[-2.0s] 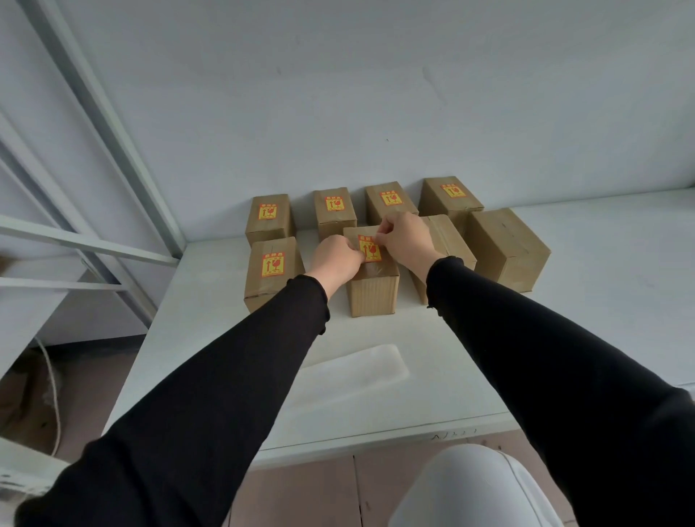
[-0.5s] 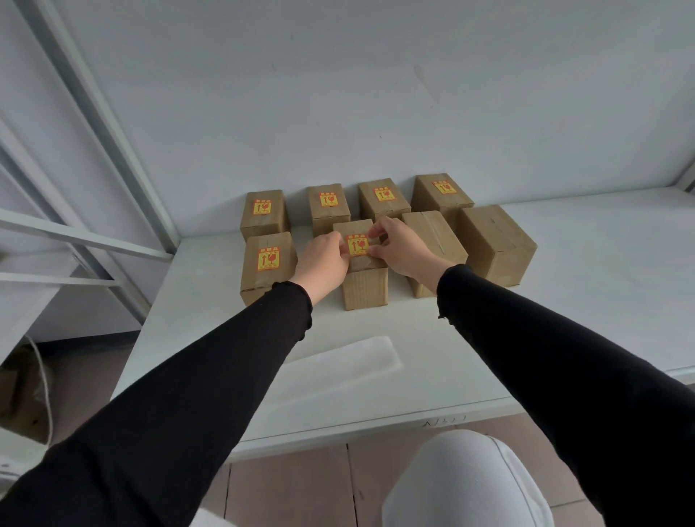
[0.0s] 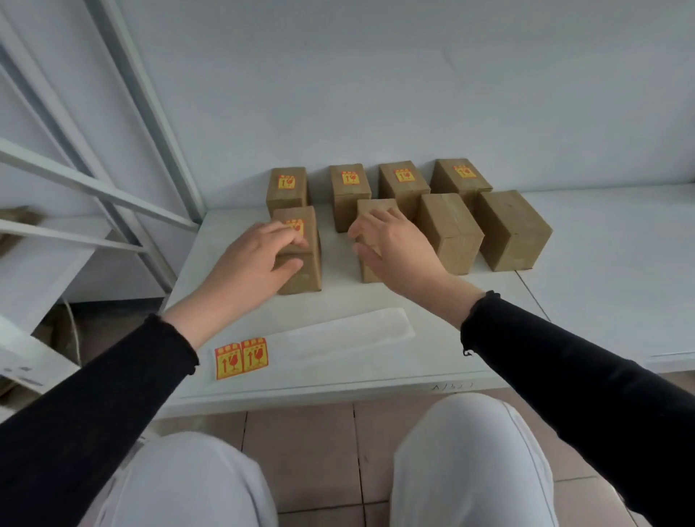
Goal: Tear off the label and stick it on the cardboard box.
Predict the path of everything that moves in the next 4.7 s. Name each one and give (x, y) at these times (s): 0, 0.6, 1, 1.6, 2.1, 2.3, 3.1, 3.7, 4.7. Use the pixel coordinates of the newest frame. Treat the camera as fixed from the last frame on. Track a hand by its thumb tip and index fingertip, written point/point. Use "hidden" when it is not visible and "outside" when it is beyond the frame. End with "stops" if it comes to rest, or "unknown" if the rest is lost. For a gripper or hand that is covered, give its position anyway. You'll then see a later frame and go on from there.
yellow and red fragile label: (254, 354) (254, 354) (271, 355) (273, 349) (274, 345) (277, 339) (374, 270) (462, 192) (455, 213)
yellow and red fragile label: (228, 361) (228, 361) (245, 360) (247, 353) (249, 350) (248, 348) hidden hidden hidden
white label backing strip: (313, 340) (313, 340) (350, 341) (359, 338) (362, 331) (365, 324) (356, 330) stops
left hand: (301, 257)/(306, 246) (237, 359)/(232, 336) (248, 342)/(246, 353) (251, 335)/(257, 343) (252, 332)/(259, 339) (250, 332)/(254, 340) (365, 281)/(361, 285) (453, 203)/(448, 209) (457, 214)/(444, 222)
right hand: (360, 242)/(355, 235) (267, 350)/(273, 334) (286, 347)/(289, 337) (285, 335)/(288, 334) (285, 328)/(289, 332) (290, 321)/(294, 327) (384, 252)/(390, 258) (472, 176)/(473, 178) (462, 200)/(460, 202)

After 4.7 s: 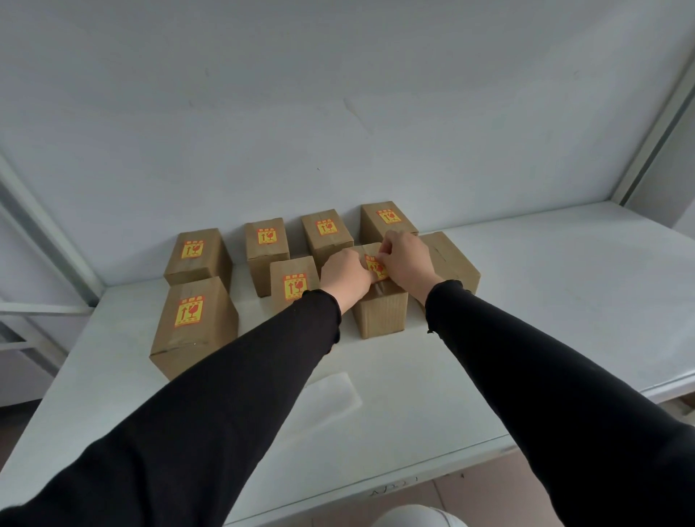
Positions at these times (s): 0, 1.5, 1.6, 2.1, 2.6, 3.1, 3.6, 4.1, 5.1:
yellow and red fragile label: hidden (125, 506) (125, 506) (125, 506) (134, 505) (136, 506) (157, 468) (270, 359) (444, 251)
white label backing strip: (302, 410) (302, 410) (302, 410) (302, 410) (291, 406) (303, 411) (312, 403) (323, 414) (323, 414)
left hand: (379, 269)/(367, 279) (314, 276)/(322, 271) (283, 295)/(292, 293) (120, 467)/(128, 444) (123, 483)/(123, 484) (134, 476)/(125, 466) (127, 477)/(123, 465) (260, 368)/(256, 371) (441, 264)/(434, 258)
right hand: (384, 250)/(382, 254) (373, 268)/(370, 270) (352, 282)/(350, 286) (172, 450)/(171, 439) (166, 488)/(167, 464) (159, 469)/(161, 474) (182, 435)/(183, 444) (285, 329)/(292, 337) (449, 235)/(451, 239)

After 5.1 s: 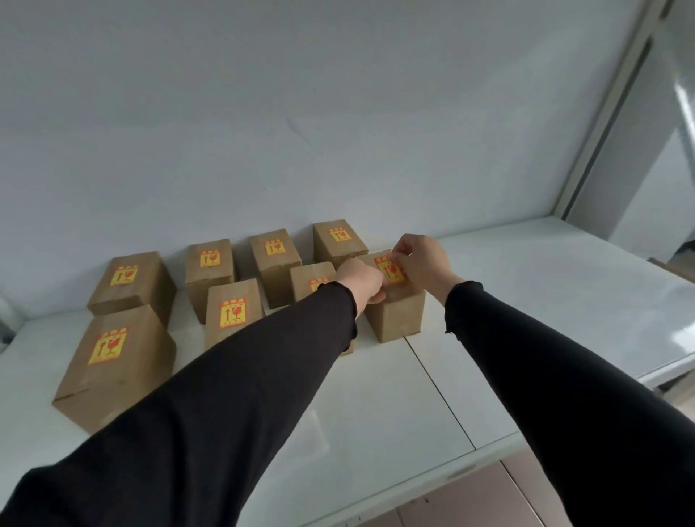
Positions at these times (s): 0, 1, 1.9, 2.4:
left hand: (388, 283)/(381, 277) (384, 279)/(375, 281) (379, 278)/(377, 275) (356, 278)/(369, 276)
right hand: (395, 253)/(397, 257) (393, 260)/(395, 262) (401, 274)/(399, 261) (404, 268)/(402, 261)

